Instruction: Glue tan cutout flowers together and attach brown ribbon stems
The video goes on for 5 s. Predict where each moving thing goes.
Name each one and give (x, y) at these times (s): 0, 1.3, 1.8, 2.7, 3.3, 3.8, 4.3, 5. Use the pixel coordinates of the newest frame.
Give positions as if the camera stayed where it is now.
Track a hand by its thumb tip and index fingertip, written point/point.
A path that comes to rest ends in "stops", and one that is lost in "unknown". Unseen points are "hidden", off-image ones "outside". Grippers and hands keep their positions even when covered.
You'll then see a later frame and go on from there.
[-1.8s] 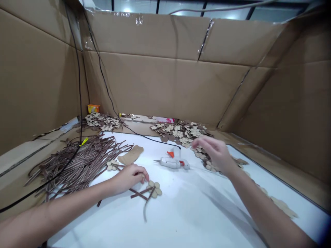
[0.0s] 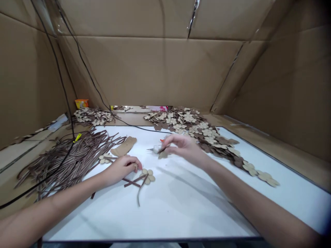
white hot glue gun: (158, 149) (158, 149) (158, 149) (158, 149) (158, 149) (164, 147) (178, 136) (172, 161)
tan flower with ribbon stems: (148, 176) (145, 178) (139, 161) hidden hidden hidden hidden hidden
tan cutout flower: (163, 152) (156, 170) (156, 170) (158, 170) (159, 171) (159, 170) (145, 167) (146, 169)
tan cutout flower: (163, 155) (146, 184) stops
left hand: (137, 166)/(141, 171) (141, 179)/(144, 174) (138, 163)/(143, 158) (113, 129)/(109, 120) (139, 175)/(146, 173) (150, 198)/(160, 179) (133, 179)/(144, 170) (132, 184)/(145, 172)
right hand: (165, 148)/(165, 147) (165, 169)/(158, 176) (165, 172)/(158, 177) (166, 171)/(161, 178) (189, 139)/(176, 137) (173, 143)/(162, 143) (182, 143)/(178, 140) (178, 168)/(184, 167)

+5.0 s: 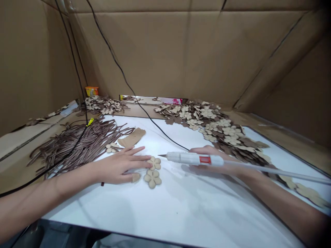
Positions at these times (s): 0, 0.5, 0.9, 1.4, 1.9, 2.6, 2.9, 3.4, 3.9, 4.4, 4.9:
white hot glue gun: (192, 159) (189, 170) (189, 170) (189, 170) (189, 171) (188, 174) (195, 172) (193, 180) (191, 184) stops
right hand: (192, 167)/(199, 166) (195, 173)/(189, 169) (197, 173)/(191, 171) (197, 173)/(194, 171) (198, 173)/(193, 170) (196, 173)/(193, 173) (209, 163)/(197, 162) (197, 179)/(195, 176) (200, 181)/(196, 178) (202, 182)/(197, 178) (201, 182)/(198, 179)

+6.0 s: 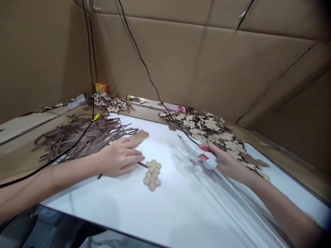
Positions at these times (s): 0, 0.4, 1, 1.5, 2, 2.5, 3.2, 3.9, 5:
white hot glue gun: (189, 165) (189, 158) (188, 159) (189, 155) stops
brown ribbon strip: hidden hidden (129, 129) (133, 140) (137, 170) (156, 160) (148, 170) (156, 162) (155, 161)
left hand: (133, 163)/(144, 161) (124, 138)/(129, 136) (132, 131)/(132, 131) (142, 126)/(139, 132) (156, 158)/(152, 161) (153, 164)/(148, 166) (155, 166)/(147, 167) (156, 169)/(156, 182) (152, 162)/(160, 164)

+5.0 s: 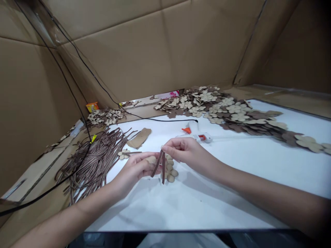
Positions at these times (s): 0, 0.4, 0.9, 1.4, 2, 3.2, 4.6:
tan cutout flower: (169, 163) (169, 163) (169, 163) (169, 163) (169, 163) (162, 164) (160, 170)
brown ribbon strip: (162, 156) (162, 164) (162, 165) (160, 167) (158, 167) (154, 159) (158, 163)
left hand: (159, 159)/(168, 157) (163, 160)/(169, 160) (163, 158)/(165, 165) (164, 157)/(167, 163) (163, 156)/(163, 162) (156, 160)/(155, 164) (161, 167)/(159, 172)
right hand: (160, 148)/(164, 157) (161, 154)/(163, 162) (161, 154)/(165, 164) (162, 151)/(167, 161) (161, 153)/(167, 161) (167, 161)/(175, 167) (159, 164)/(163, 168)

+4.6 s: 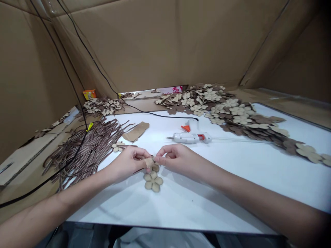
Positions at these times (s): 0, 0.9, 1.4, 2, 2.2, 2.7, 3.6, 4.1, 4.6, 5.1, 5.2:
left hand: (155, 163)/(152, 168) (158, 159)/(148, 166) (150, 157)/(147, 165) (147, 161)/(145, 169) (147, 162)/(146, 170) (147, 163)/(145, 169) stops
right hand: (153, 160)/(157, 164) (153, 155)/(155, 160) (152, 157)/(155, 161) (153, 158)/(156, 163) (153, 159)/(157, 164) (157, 161)/(158, 166) (155, 162)/(157, 165) (157, 156)/(158, 159) (163, 165)/(152, 166) (161, 165)/(150, 166) (161, 165)/(149, 166)

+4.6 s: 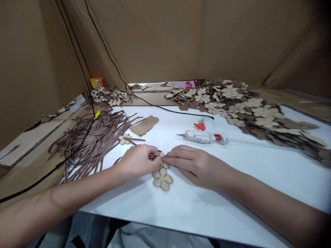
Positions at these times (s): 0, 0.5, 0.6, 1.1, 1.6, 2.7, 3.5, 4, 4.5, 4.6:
brown ribbon strip: (156, 154) (156, 152) (157, 153) (155, 153) (157, 159) (154, 162) (154, 162) (149, 168) (150, 165) (150, 165)
left hand: (157, 159)/(152, 164) (157, 159)/(151, 165) (157, 159)/(151, 165) (156, 161)/(150, 165) (158, 158)/(152, 165) (141, 149)/(136, 154) (156, 156)/(155, 155) (154, 161)/(154, 157) (157, 158)/(153, 162) (159, 159)/(155, 161)
right hand: (175, 163)/(162, 163) (173, 163)/(160, 162) (172, 163)/(159, 162) (172, 164)/(160, 164) (175, 163)/(161, 164) (173, 162)/(158, 162) (172, 163)/(165, 164) (166, 161)/(161, 159) (164, 160)/(162, 146) (164, 158)/(163, 146)

